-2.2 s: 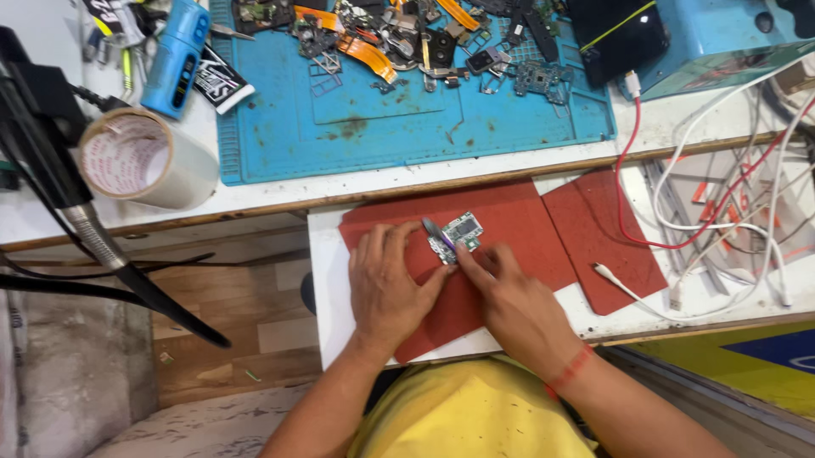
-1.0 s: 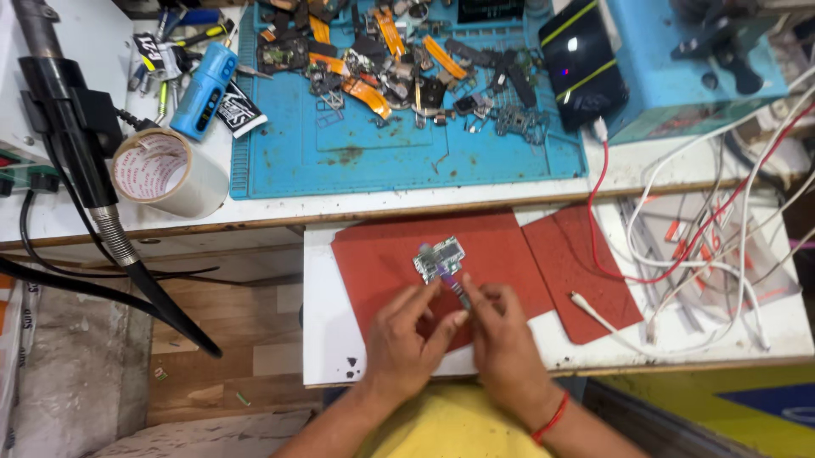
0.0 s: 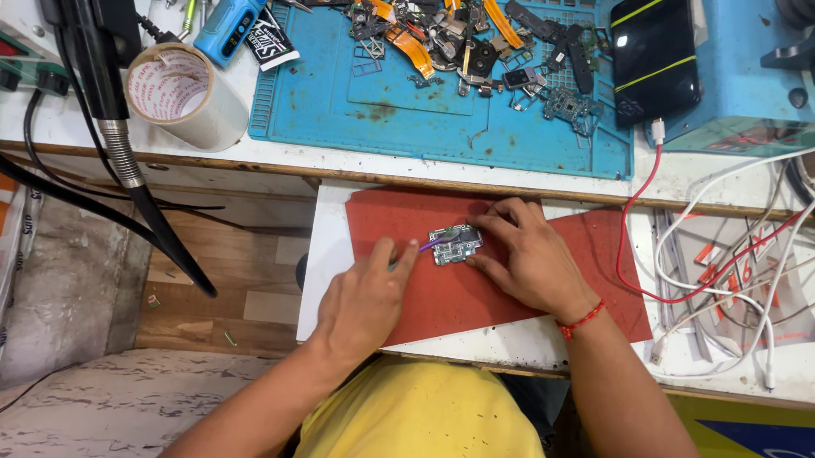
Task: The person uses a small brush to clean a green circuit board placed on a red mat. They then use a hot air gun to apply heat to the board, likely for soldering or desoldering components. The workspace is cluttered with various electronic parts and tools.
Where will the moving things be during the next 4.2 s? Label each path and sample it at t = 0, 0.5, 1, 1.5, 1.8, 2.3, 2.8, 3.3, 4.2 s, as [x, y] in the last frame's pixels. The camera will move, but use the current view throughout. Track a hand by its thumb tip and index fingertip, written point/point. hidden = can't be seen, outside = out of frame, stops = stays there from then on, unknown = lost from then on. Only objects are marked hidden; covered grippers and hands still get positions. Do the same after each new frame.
small purple-handled toothbrush: [415, 252] [413, 260] [399, 245] [404, 251] [427, 270] [414, 254] [416, 257] [421, 271] [412, 246]
left hand: [383, 281]/[408, 245] [388, 286]/[404, 255] [384, 268]/[395, 250] [392, 272]/[399, 254] [410, 293]/[428, 267] [397, 276]/[411, 256] [396, 276]/[419, 251] [398, 291]/[419, 266] [388, 271]/[409, 247]

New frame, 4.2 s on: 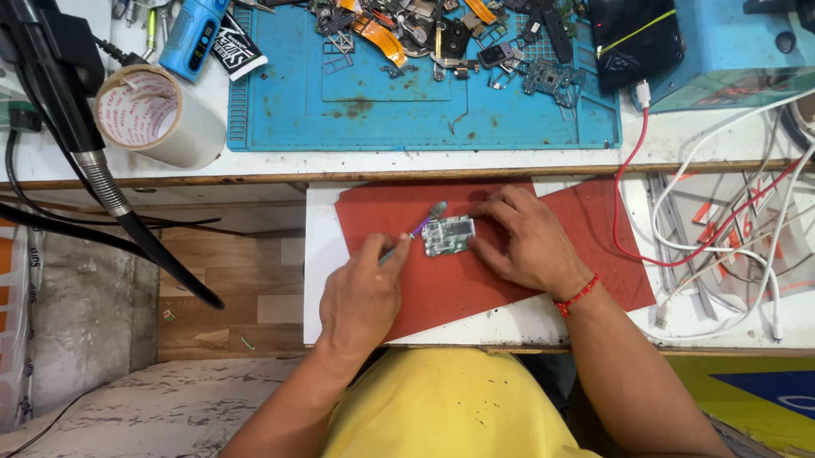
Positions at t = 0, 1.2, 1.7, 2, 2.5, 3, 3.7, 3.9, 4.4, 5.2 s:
small purple-handled toothbrush: [410, 237] [399, 237] [389, 241] [407, 259] [401, 251] [375, 239] [401, 250] [393, 239] [405, 252] [414, 258]
left hand: [389, 265]/[406, 238] [383, 264]/[397, 238] [370, 269]/[386, 238] [385, 281]/[402, 259] [380, 277]/[400, 250] [357, 267]/[371, 239] [377, 279]/[397, 250] [377, 262]/[389, 241] [380, 274]/[404, 249] [393, 279]/[409, 258]

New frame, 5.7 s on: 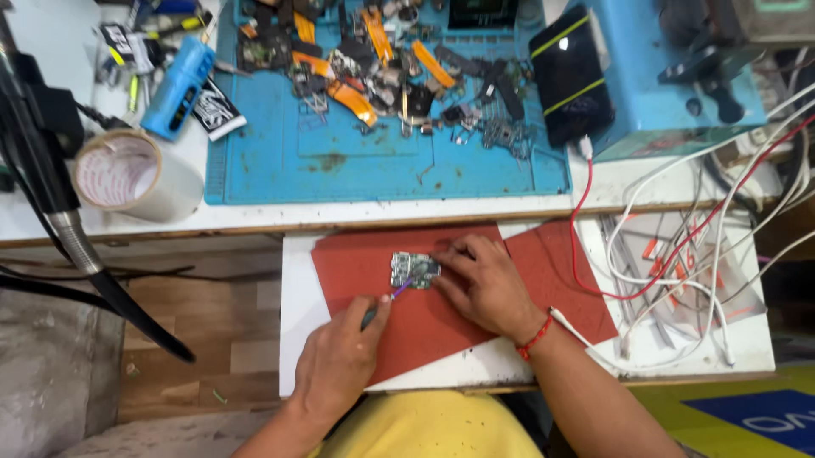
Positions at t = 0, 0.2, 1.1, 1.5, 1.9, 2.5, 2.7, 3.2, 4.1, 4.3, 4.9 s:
small purple-handled toothbrush: [392, 298] [393, 292] [390, 296] [374, 285] [384, 299] [461, 272] [473, 279] [446, 293] [440, 294] [436, 300] [433, 301]
left hand: [361, 322]/[383, 292] [366, 325]/[386, 294] [363, 319]/[377, 293] [355, 317]/[370, 290] [363, 324]/[375, 295] [442, 342]/[445, 326] [402, 291]/[382, 241] [414, 300]/[393, 271] [414, 303]/[388, 279] stops
right hand: [439, 283]/[436, 256] [440, 280]/[436, 251] [437, 281]/[431, 253] [436, 282]/[430, 256] [435, 281]/[429, 252] [463, 311]/[453, 289] [493, 317]/[483, 284] [474, 337]/[453, 293] [474, 333]/[446, 290] stops

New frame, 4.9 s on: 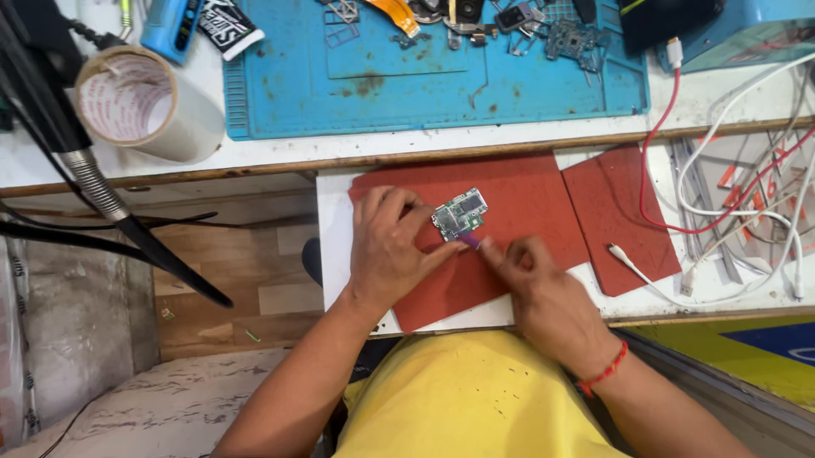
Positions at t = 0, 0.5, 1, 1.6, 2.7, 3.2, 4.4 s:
small purple-handled toothbrush: [478, 244] [470, 240] [477, 239] [494, 230] [485, 232] [502, 228] [503, 222]
right hand: [526, 279]/[491, 234] [516, 285]/[483, 242] [519, 295]/[488, 244] [527, 276]/[495, 231] stops

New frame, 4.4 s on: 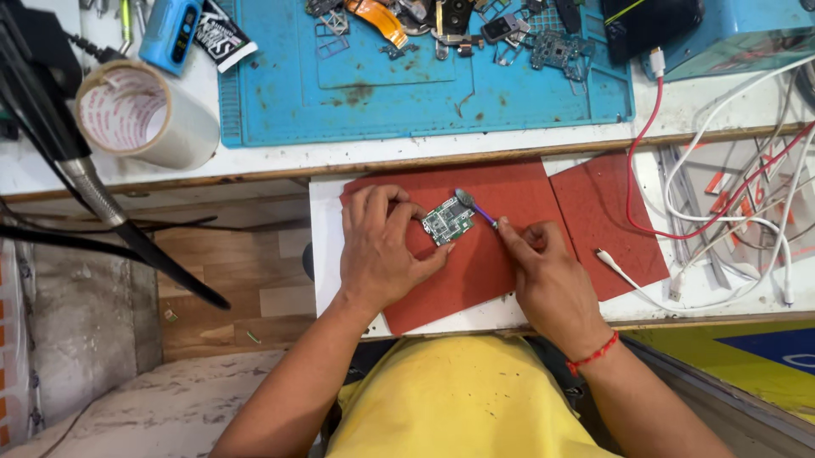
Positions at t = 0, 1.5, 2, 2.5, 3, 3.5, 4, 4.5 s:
small purple-handled toothbrush: [493, 223] [464, 204] [457, 213] [471, 234] [484, 211] [477, 216] [473, 213] [444, 219]
small green circuit board: [448, 220] [443, 207] [443, 204] [450, 215] [446, 217] [444, 211] stops
left hand: [445, 249]/[420, 220] [439, 236]/[409, 200] [441, 234]/[412, 197] [444, 248]/[420, 213] [443, 246]/[419, 215] [445, 242]/[418, 204] [445, 243]/[415, 199] [442, 245]/[416, 197]
right hand: [521, 276]/[492, 232] [504, 233]/[467, 208] [494, 242]/[460, 212] [512, 270]/[471, 233] [515, 251]/[489, 209] [517, 259]/[486, 217] [515, 251]/[477, 212] [491, 260]/[451, 222]

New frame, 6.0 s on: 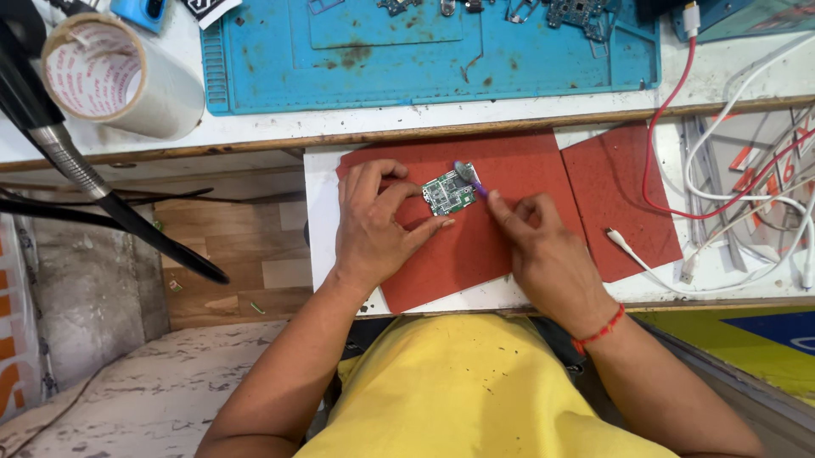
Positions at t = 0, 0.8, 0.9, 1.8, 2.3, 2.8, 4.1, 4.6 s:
small purple-handled toothbrush: [486, 195] [456, 213] [478, 226] [484, 195] [484, 194] [485, 187] [478, 197] [493, 210]
left hand: [448, 224]/[419, 196] [444, 222]/[419, 179] [444, 222]/[418, 175] [444, 222]/[420, 182] [448, 223]/[422, 187] [449, 227]/[421, 189] [447, 229]/[416, 200] [450, 223]/[422, 191]
right hand: [521, 239]/[490, 192] [504, 254]/[463, 210] [525, 268]/[486, 222] [520, 237]/[485, 193] [517, 231]/[485, 191] [519, 229]/[492, 184] [511, 238]/[482, 194] [526, 254]/[497, 207]

